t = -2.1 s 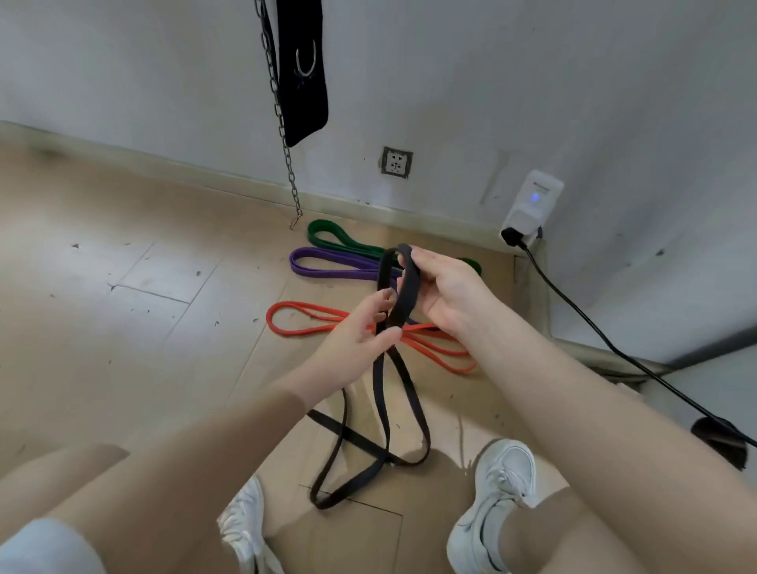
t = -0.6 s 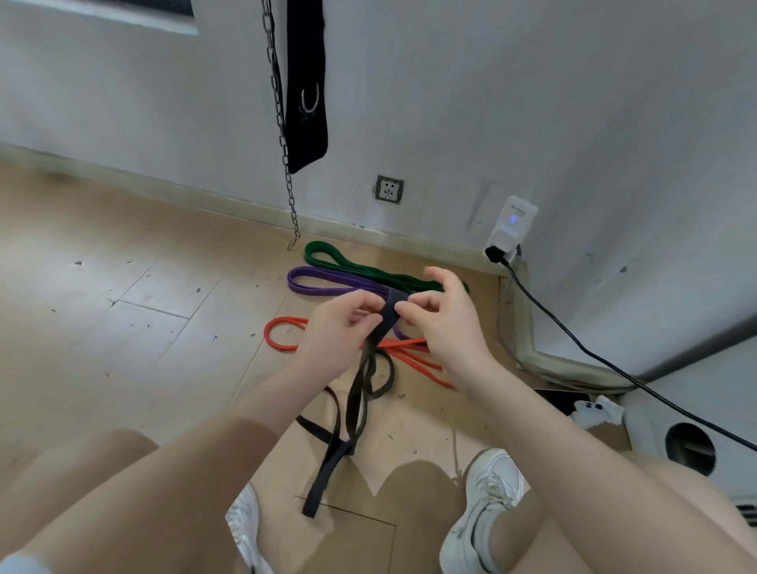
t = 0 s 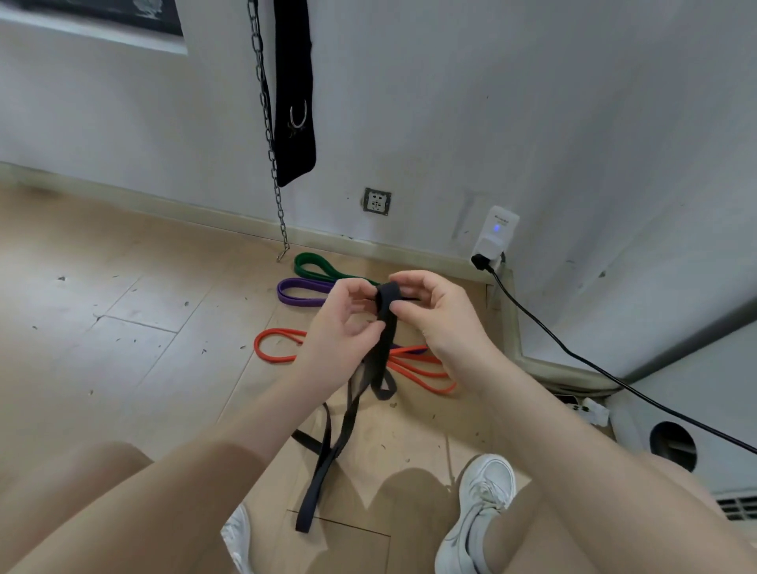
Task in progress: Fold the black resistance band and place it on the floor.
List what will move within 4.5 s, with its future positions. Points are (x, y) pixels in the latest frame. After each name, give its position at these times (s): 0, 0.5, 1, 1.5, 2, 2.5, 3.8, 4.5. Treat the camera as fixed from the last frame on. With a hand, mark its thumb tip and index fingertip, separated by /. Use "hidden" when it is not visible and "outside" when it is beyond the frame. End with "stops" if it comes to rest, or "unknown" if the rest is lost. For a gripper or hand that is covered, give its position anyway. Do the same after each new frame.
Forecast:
black resistance band: (355, 396) (349, 388) (363, 344) (471, 193) (413, 374) (369, 379) (390, 406) (393, 400)
left hand: (383, 323)/(381, 294) (371, 313)/(376, 297) (394, 216)/(390, 203) outside (383, 251)/(399, 267) (388, 304)/(385, 288) (387, 332)/(394, 300) (332, 325)/(351, 308)
right hand: (391, 304)/(386, 275) (382, 273)/(378, 254) (395, 266)/(380, 264) (470, 67)/outside (408, 206)/(420, 194) (396, 232)/(406, 224) (364, 311)/(370, 299) (408, 326)/(405, 307)

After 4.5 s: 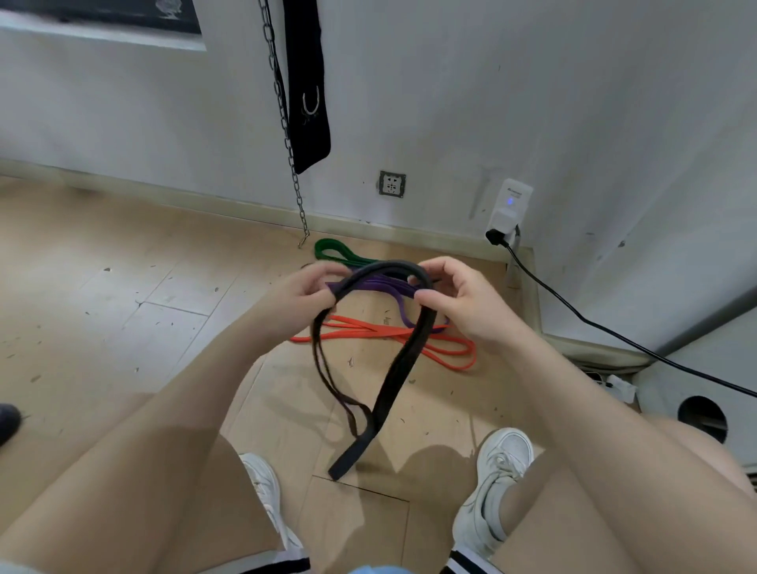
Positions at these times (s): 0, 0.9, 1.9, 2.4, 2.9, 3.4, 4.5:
black resistance band: (400, 361) (419, 347) (396, 342) (421, 331) (408, 333) (402, 340) (393, 362)
left hand: (341, 292)/(358, 277) (404, 279)/(422, 264) (391, 265)/(383, 241) (394, 243)/(395, 219) (406, 258)/(406, 249) (421, 273)/(411, 264) (317, 337)/(299, 336)
right hand: (413, 292)/(409, 274) (411, 329)/(405, 316) (406, 266)/(419, 249) (425, 256)/(425, 245) (414, 267)/(416, 259) (420, 279)/(414, 260) (381, 361)/(381, 350)

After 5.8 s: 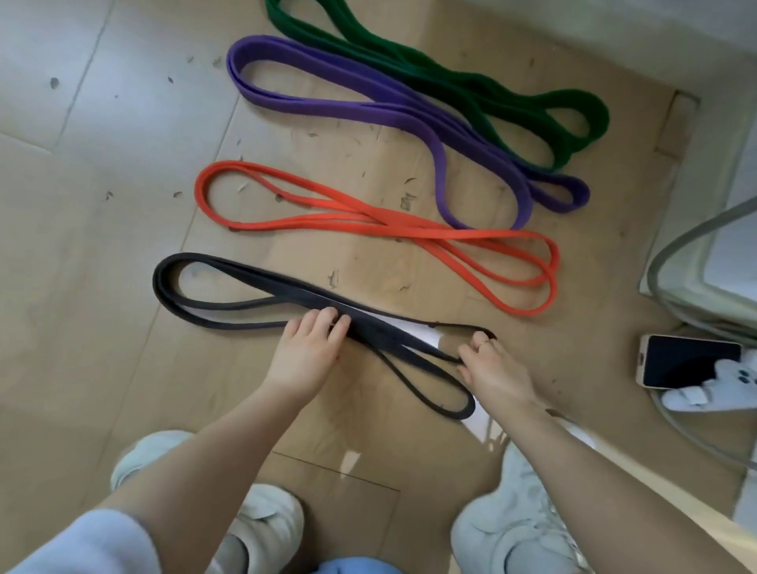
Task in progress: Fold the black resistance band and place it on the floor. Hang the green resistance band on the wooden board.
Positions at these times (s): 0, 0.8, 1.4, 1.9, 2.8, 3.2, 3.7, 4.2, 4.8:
black resistance band: (341, 314) (338, 311) (335, 308) (332, 308) (366, 298) stops
green resistance band: (450, 85) (450, 85) (450, 85) (450, 85) (450, 85) (450, 85) (450, 85) (393, 81) hidden
left hand: (317, 379)/(332, 330) (296, 353)/(314, 331) (315, 329)/(324, 320) (247, 328)/(275, 280) (231, 258)/(247, 220) (120, 175)/(120, 118) outside outside unknown
right hand: (464, 362)/(469, 358) (439, 365)/(419, 329) (490, 365)/(480, 348) (415, 394)/(417, 337) (421, 325)/(427, 297) (330, 252)/(345, 223) outside outside unknown

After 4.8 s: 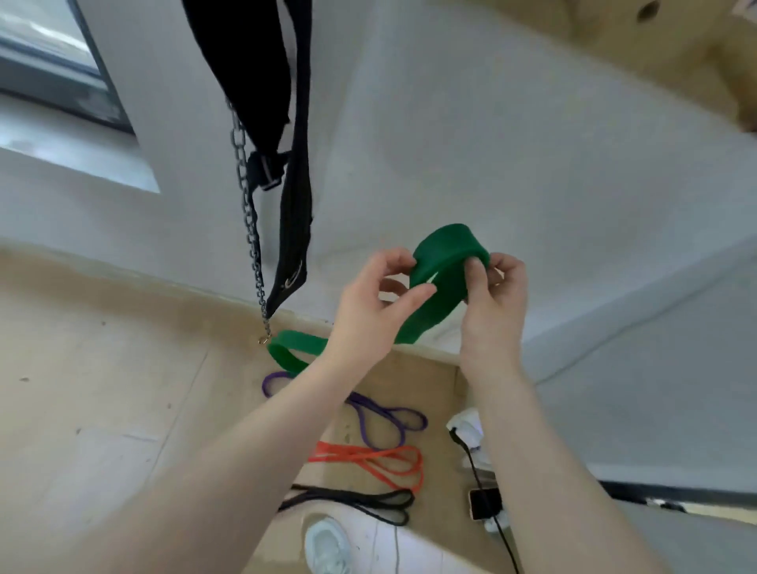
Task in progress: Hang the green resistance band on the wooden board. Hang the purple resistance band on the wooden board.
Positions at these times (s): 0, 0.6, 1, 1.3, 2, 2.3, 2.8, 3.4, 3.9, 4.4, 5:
green resistance band: (416, 314) (490, 375) (577, 271) (515, 200) (452, 194) (445, 180) stops
purple resistance band: (361, 405) (361, 405) (361, 405) (361, 405) (361, 405) (361, 405) (361, 405) (337, 386) (327, 413) (309, 340) (254, 308)

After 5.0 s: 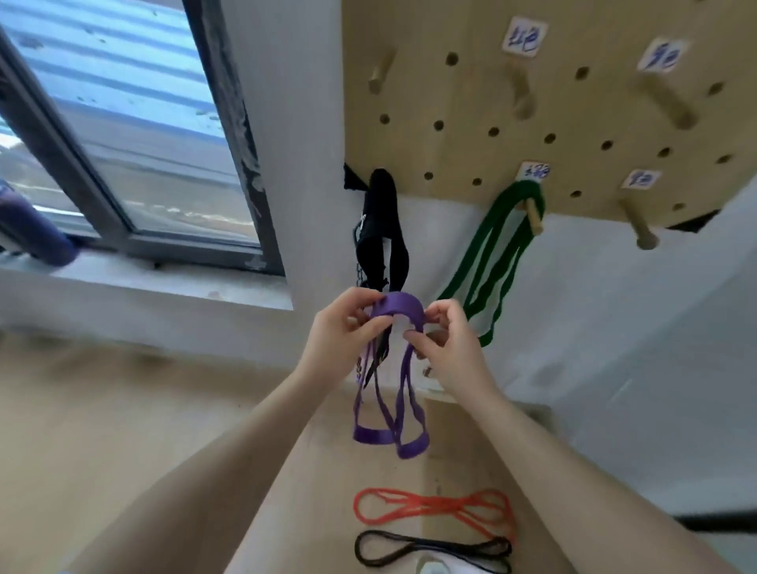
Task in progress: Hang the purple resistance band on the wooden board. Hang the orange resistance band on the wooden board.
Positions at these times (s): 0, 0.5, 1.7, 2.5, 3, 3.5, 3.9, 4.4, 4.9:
purple resistance band: (396, 379) (510, 360) (539, 290) (574, 295) stops
orange resistance band: (434, 507) (434, 507) (434, 507) (434, 507) (435, 501) (429, 500) (418, 435) (423, 354) (471, 295)
left hand: (389, 315)/(388, 297) (594, 263)/(599, 243) (580, 251)/(580, 243) (315, 499)/(319, 495) (344, 511)/(347, 508) (369, 496)/(364, 488) (411, 426)/(406, 416) (436, 297)/(445, 285) (520, 130)/(536, 102)
right hand: (402, 329)/(420, 317) (619, 268)/(645, 262) (635, 240)/(632, 230) (368, 474)/(366, 473) (368, 493)/(364, 484) (367, 480)/(370, 478) (417, 413)/(419, 406) (448, 295)/(460, 286) (555, 119)/(566, 104)

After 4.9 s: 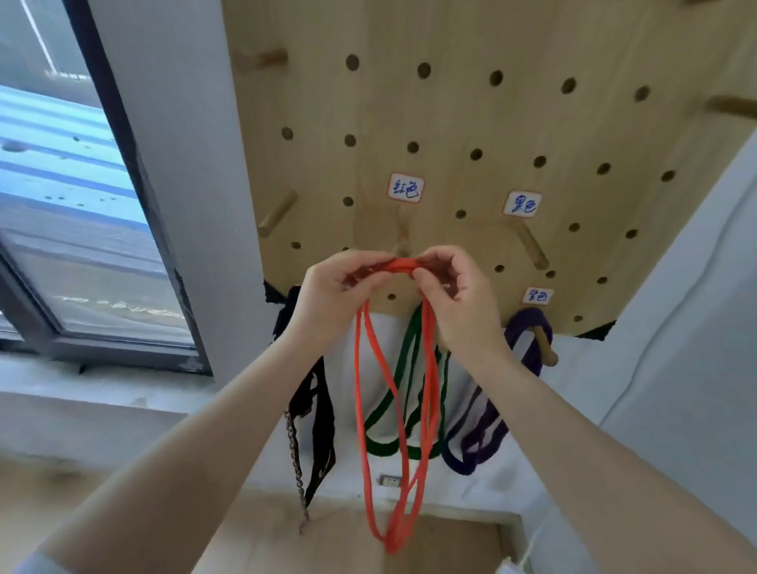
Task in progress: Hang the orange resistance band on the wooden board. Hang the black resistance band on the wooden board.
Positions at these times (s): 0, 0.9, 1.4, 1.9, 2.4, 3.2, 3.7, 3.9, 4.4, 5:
black resistance band: outside outside outside outside outside outside outside outside (353, 509) (507, 394)
orange resistance band: (402, 402) (419, 349) (427, 345) (413, 333) (405, 342) stops
left hand: (387, 274)/(395, 253) (387, 258)/(378, 258) (381, 282)/(369, 286) (356, 306)/(350, 307) (328, 516)/(331, 500) outside outside outside (335, 509)/(343, 484) (560, 306)/(553, 286)
right hand: (414, 268)/(414, 260) (403, 274)/(410, 273) (408, 310)/(408, 310) (396, 324)/(410, 316) (365, 550)/(358, 544) outside outside outside (367, 511)/(380, 485) (591, 294)/(599, 291)

